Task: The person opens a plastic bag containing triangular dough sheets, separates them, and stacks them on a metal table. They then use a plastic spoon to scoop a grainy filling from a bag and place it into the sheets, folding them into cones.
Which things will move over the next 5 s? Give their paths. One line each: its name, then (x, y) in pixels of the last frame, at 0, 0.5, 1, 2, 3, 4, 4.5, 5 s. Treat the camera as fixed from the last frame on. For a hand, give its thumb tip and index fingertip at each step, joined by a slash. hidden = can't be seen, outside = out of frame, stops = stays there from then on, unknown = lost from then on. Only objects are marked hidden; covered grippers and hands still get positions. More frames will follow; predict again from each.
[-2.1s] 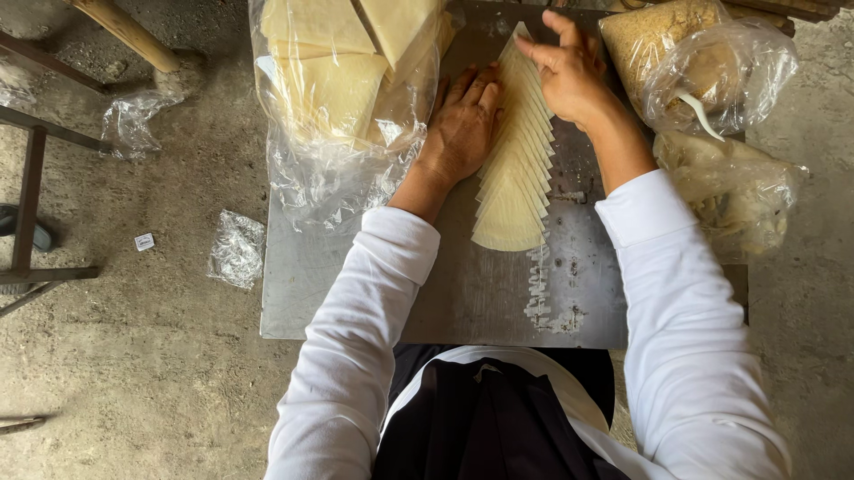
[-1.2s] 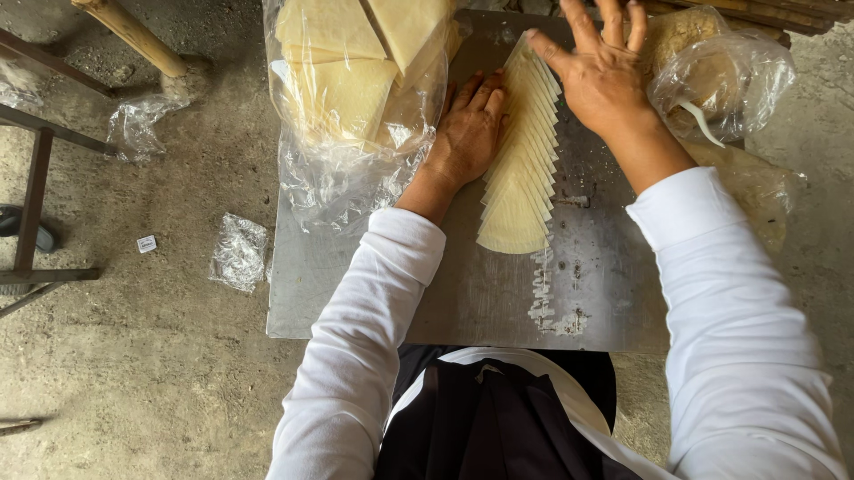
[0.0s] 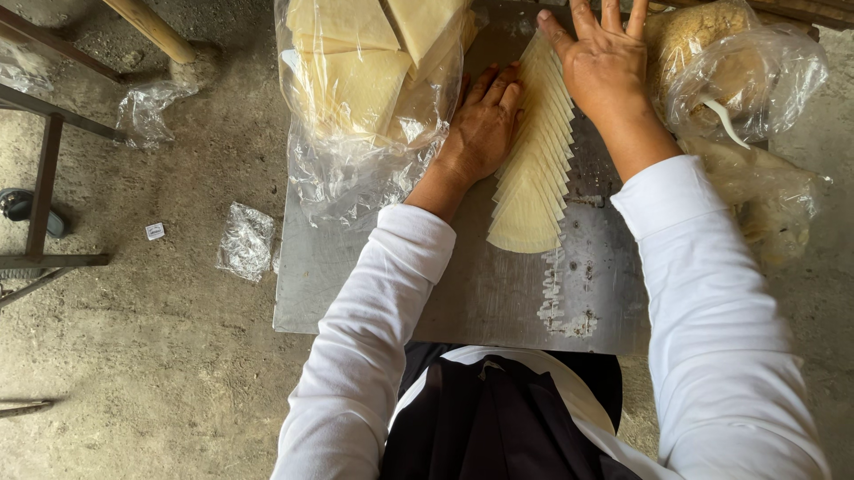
white plastic spoon: (722, 116) (722, 116) (722, 116) (722, 116) (722, 116) (722, 114) (759, 80) (739, 104)
triangular dough sheet: (524, 223) (524, 223) (524, 223) (566, 238) (634, 167) (591, 271) stops
left hand: (522, 108)/(519, 82) (523, 108)/(520, 81) (521, 99)/(523, 64) (562, 282)/(558, 271) (568, 289)/(563, 267) (589, 298)/(581, 287) stops
right hand: (574, 26)/outside (579, 39)/(559, 30) (612, 187)/(603, 148) (602, 313)/(607, 275) (672, 174)/(700, 132) (822, 194)/(845, 169) outside outside/(851, 132)

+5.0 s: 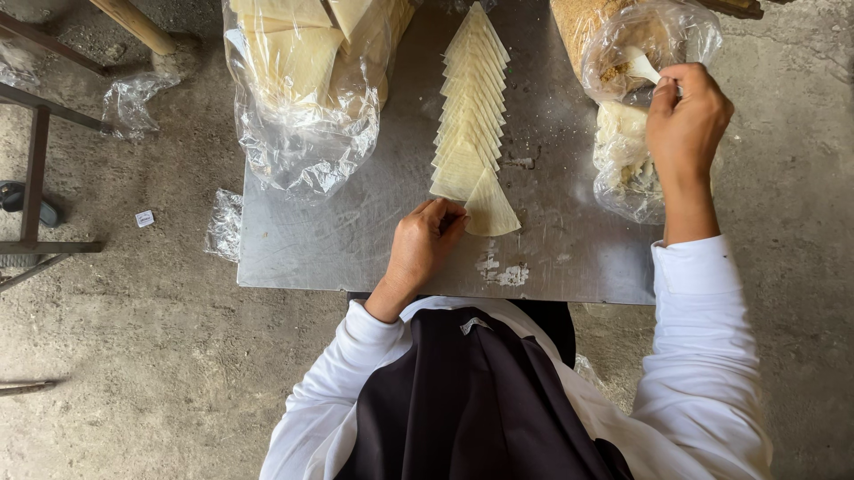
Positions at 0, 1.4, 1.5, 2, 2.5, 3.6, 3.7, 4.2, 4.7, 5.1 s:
white plastic spoon: (647, 71) (504, 222) (504, 223) (505, 217) (681, 86) (670, 67) (680, 75) (523, 211) (513, 221) (515, 217)
right hand: (672, 82)/(664, 78) (528, 236)/(527, 229) (527, 237)/(525, 230) (528, 233)/(529, 227) (705, 118)/(692, 118) (709, 84)/(700, 77) (718, 92)/(711, 83) (560, 215)/(557, 212) (540, 233)/(541, 227) (548, 221)/(545, 216)

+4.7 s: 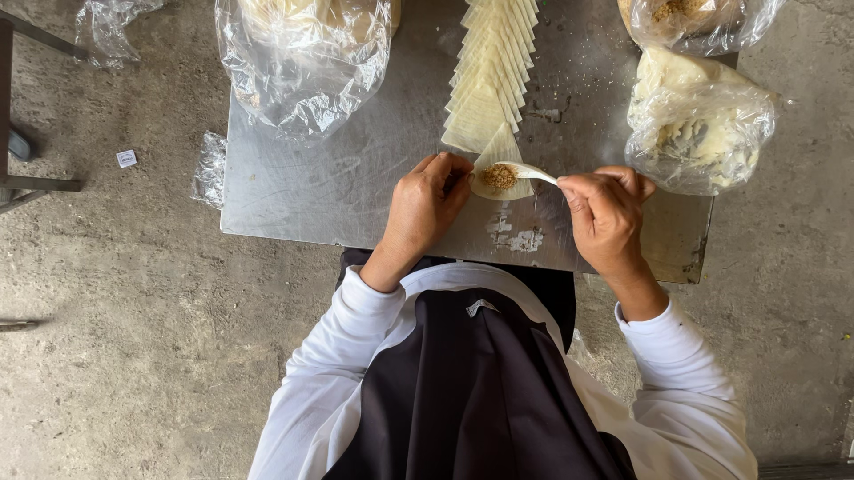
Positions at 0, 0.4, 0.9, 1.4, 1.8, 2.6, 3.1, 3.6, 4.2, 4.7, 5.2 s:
white plastic spoon: (530, 172) (533, 167) (741, 29) (705, 19) stops
triangular dough sheet: (502, 169) (498, 174) (495, 173) (498, 170) (502, 170) (505, 169) (497, 158) (497, 156) (505, 151) (505, 152) (503, 168)
left hand: (469, 179)/(465, 168) (466, 181)/(464, 170) (463, 184)/(461, 170) (472, 181)/(472, 170) (482, 184)/(482, 173) (485, 184)/(484, 171) (483, 185)/(485, 170) (479, 189)/(489, 170) (483, 189)/(494, 169) (493, 193)/(497, 170) (484, 188)/(487, 176)
right hand: (561, 185)/(563, 179) (571, 172)/(569, 167) (790, 64)/(780, 49) (650, 108)/(660, 81) (530, 203)/(529, 183) (540, 187)/(538, 178) (512, 185)/(507, 173) (502, 198)/(502, 183) (510, 203)/(510, 182) (511, 194)/(509, 178) (514, 186)/(514, 179)

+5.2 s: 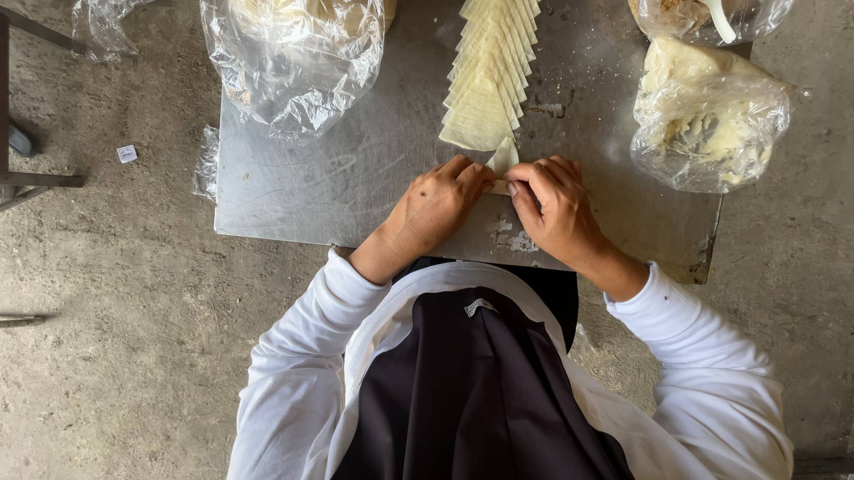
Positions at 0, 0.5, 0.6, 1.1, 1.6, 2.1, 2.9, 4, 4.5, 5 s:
triangular dough sheet: (502, 168) (502, 162) (504, 157) (501, 156) (499, 154) (500, 151) (504, 146) (502, 159) (847, 230) hidden
left hand: (482, 189)/(485, 176) (490, 173)/(483, 164) (490, 180)/(487, 166) (487, 176)/(480, 165) (488, 165)/(479, 151) (486, 161)/(479, 150) (488, 155)/(490, 138) (451, 132)/(441, 112) (449, 136)/(436, 132) (458, 139)/(454, 122)
right hand: (513, 186)/(512, 179) (501, 195)/(501, 184) (498, 194)/(500, 184) (496, 189)/(504, 181) (494, 183)/(504, 172) (498, 175)/(507, 161) (509, 160)/(511, 142) (503, 177)/(515, 141) (806, 236)/(827, 233) (673, 238)/(684, 239)

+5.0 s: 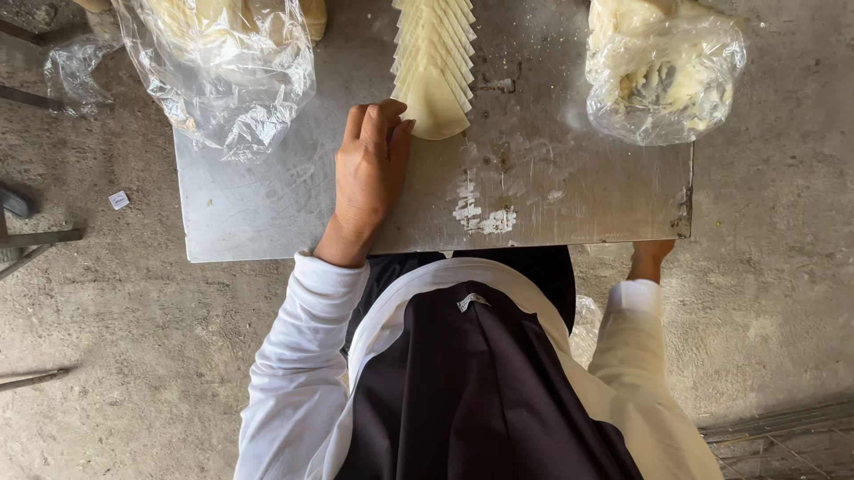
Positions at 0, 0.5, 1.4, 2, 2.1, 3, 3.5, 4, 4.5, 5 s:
white plastic spoon: outside outside outside outside outside outside outside (567, 83) (490, 142) (486, 147)
triangular dough sheet: (434, 108) (434, 105) (515, 28) (471, 131) (470, 131) (475, 144) stops
left hand: (405, 123)/(396, 106) (409, 123)/(394, 98) (407, 124)/(399, 104) (444, 152)/(431, 129) (443, 154)/(431, 131) (445, 152)/(430, 135) (447, 155)/(431, 136) (445, 152)/(430, 135) (440, 150)/(429, 140) (436, 150)/(427, 142)
right hand: (654, 191)/(666, 191) (833, 181)/(853, 173) (505, 45)/(510, 20) (465, 175)/(446, 156) (466, 172)/(453, 151) outside outside (611, 94)/(601, 89) (523, 156)/(518, 143) (519, 160)/(516, 149)

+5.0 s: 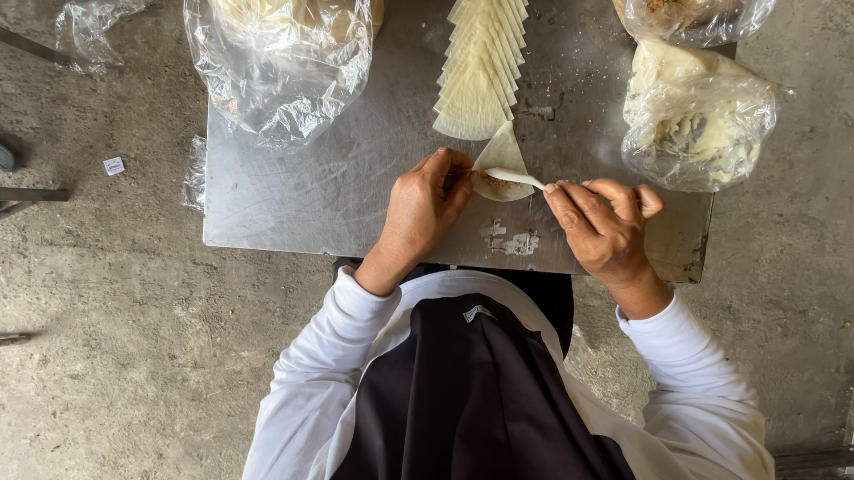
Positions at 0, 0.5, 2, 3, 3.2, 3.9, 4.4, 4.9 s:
white plastic spoon: (516, 177) (724, 12) (703, 9) stops
triangular dough sheet: (503, 167) (502, 175) (515, 171) (512, 152) (512, 145) stops
left hand: (472, 176)/(464, 166) (467, 179)/(464, 171) (500, 196)/(513, 179) (503, 187)/(503, 175) (504, 185)/(507, 170) (502, 197)/(510, 167) (502, 169)/(499, 155) (503, 179)/(498, 160)
right hand: (551, 197)/(551, 186) (754, 56)/(748, 40) (534, 196)/(539, 189) (514, 189)/(517, 178) (515, 194)/(516, 175) (517, 179)/(514, 167) (520, 163)/(521, 156) (510, 177)/(514, 167)

